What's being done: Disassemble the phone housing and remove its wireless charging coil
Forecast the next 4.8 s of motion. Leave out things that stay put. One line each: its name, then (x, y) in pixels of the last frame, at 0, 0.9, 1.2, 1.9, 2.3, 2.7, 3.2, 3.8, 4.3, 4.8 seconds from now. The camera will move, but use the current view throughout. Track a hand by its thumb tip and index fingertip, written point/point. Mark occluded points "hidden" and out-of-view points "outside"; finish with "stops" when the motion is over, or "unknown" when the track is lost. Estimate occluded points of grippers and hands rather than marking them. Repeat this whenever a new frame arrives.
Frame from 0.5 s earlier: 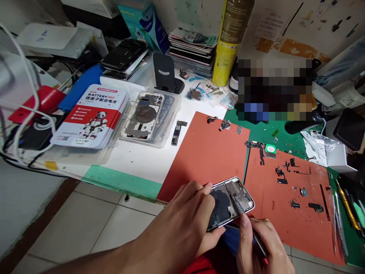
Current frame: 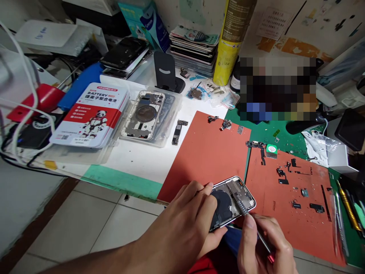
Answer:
metal craft knife with red end: (250, 221) (253, 222) (253, 223) (248, 215) (251, 217) (251, 218) (251, 218) (248, 217) (261, 213) (261, 212)
left hand: (217, 219)/(218, 202) (215, 219)/(219, 200) (214, 220)/(217, 201) (215, 220)/(217, 199) (216, 222)/(216, 206) (213, 223)/(212, 211) (213, 221)/(213, 212) (214, 221)/(214, 214) (213, 220)/(216, 206) (211, 217)/(217, 209)
right hand: (245, 216)/(254, 219) (249, 217)/(255, 220) (246, 216)/(250, 222) (250, 227)/(246, 221) (249, 210)/(249, 216) (249, 210)/(248, 211) (245, 212)/(247, 211) (241, 208)/(241, 214) (258, 204)/(263, 212) (255, 205)/(260, 209)

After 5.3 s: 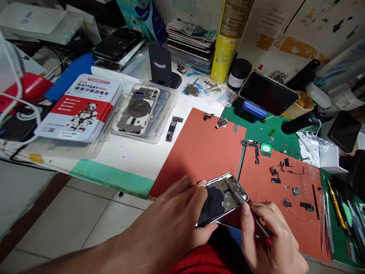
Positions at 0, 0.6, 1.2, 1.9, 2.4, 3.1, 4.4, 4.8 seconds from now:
white phone housing with black charging coil: (218, 200) (217, 200) (218, 200) (219, 200) (219, 199) (219, 200) (219, 182) (219, 182)
metal craft knife with red end: (251, 211) (251, 211) (247, 212) (246, 210) (244, 210) hidden (347, 209) hidden
left hand: (200, 212)/(210, 205) (200, 213)/(209, 205) (201, 215)/(206, 209) (202, 221)/(205, 212) (202, 219)/(206, 210) (205, 215)/(210, 207) (213, 171)/(202, 157) (197, 183)/(190, 168)
right hand: (245, 204)/(251, 208) (244, 204)/(251, 209) (242, 208)/(242, 212) (241, 208)/(241, 207) (239, 208)/(238, 206) unknown

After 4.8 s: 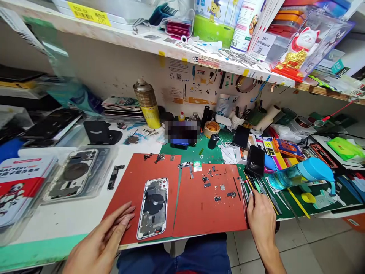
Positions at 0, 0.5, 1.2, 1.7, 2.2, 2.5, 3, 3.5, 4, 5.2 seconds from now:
white phone housing with black charging coil: (153, 208) (153, 208) (153, 208) (153, 213) (153, 234) (153, 236) stops
long thin black strip: (237, 189) (237, 189) (238, 186) (217, 196) (188, 209) (165, 219) (161, 217) (157, 218) (158, 217) (161, 217)
right hand: (251, 195)/(252, 190) (246, 199)/(247, 192) (240, 188)/(242, 191) (230, 196)/(234, 191) (182, 225)/(177, 226) (180, 225)/(174, 226) (174, 223)/(168, 221) (172, 222)/(166, 222) (173, 221)/(167, 222) (174, 225)/(167, 221)

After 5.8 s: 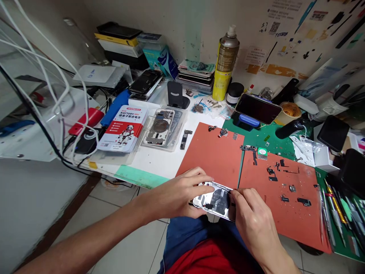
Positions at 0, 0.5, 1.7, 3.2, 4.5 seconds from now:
white phone housing with black charging coil: (216, 200) (215, 199) (218, 200) (211, 203) (220, 217)
left hand: (204, 208)/(215, 196) (201, 207)/(219, 192) (202, 204)/(226, 192) (204, 205)/(195, 162) (213, 229)/(206, 171)
right hand: (237, 200)/(230, 192) (236, 198)/(229, 194) (237, 194)/(228, 191) (234, 207)/(225, 207) (230, 202)/(224, 200)

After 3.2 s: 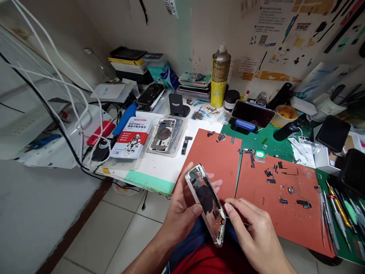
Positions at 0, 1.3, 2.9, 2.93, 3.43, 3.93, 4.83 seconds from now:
white phone housing with black charging coil: (205, 203) (214, 216) (209, 207) (209, 207) (209, 210) (208, 211) (213, 215)
long thin black strip: (214, 198) (218, 196) (223, 205) (224, 206) (223, 204) (222, 205) (225, 202)
left hand: (198, 204)/(193, 166) (206, 226)/(202, 175) (191, 185)/(215, 179) (191, 186)/(214, 179) (195, 189)/(201, 175) (194, 189)/(212, 181) (196, 194)/(207, 179)
right hand: (229, 207)/(221, 208) (225, 202)/(219, 201) (230, 224)/(225, 222) (230, 224)/(225, 222) (232, 222)/(224, 222) (230, 221)/(224, 220) (230, 220)/(226, 216)

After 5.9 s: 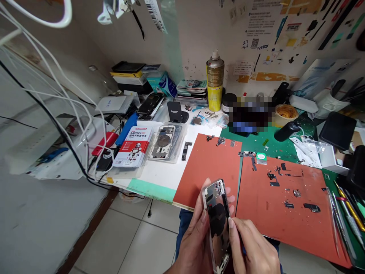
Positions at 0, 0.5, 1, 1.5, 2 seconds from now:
white phone housing with black charging coil: (218, 224) (213, 212) (215, 215) (217, 218) (218, 218)
left hand: (204, 205)/(204, 183) (198, 189)/(195, 176) (205, 195)/(197, 176) (208, 199)/(204, 178) (207, 198)/(204, 177)
right hand: (233, 230)/(226, 225) (239, 232)/(230, 231) (236, 232)/(228, 230) (234, 233)/(227, 239) (235, 228)/(230, 238)

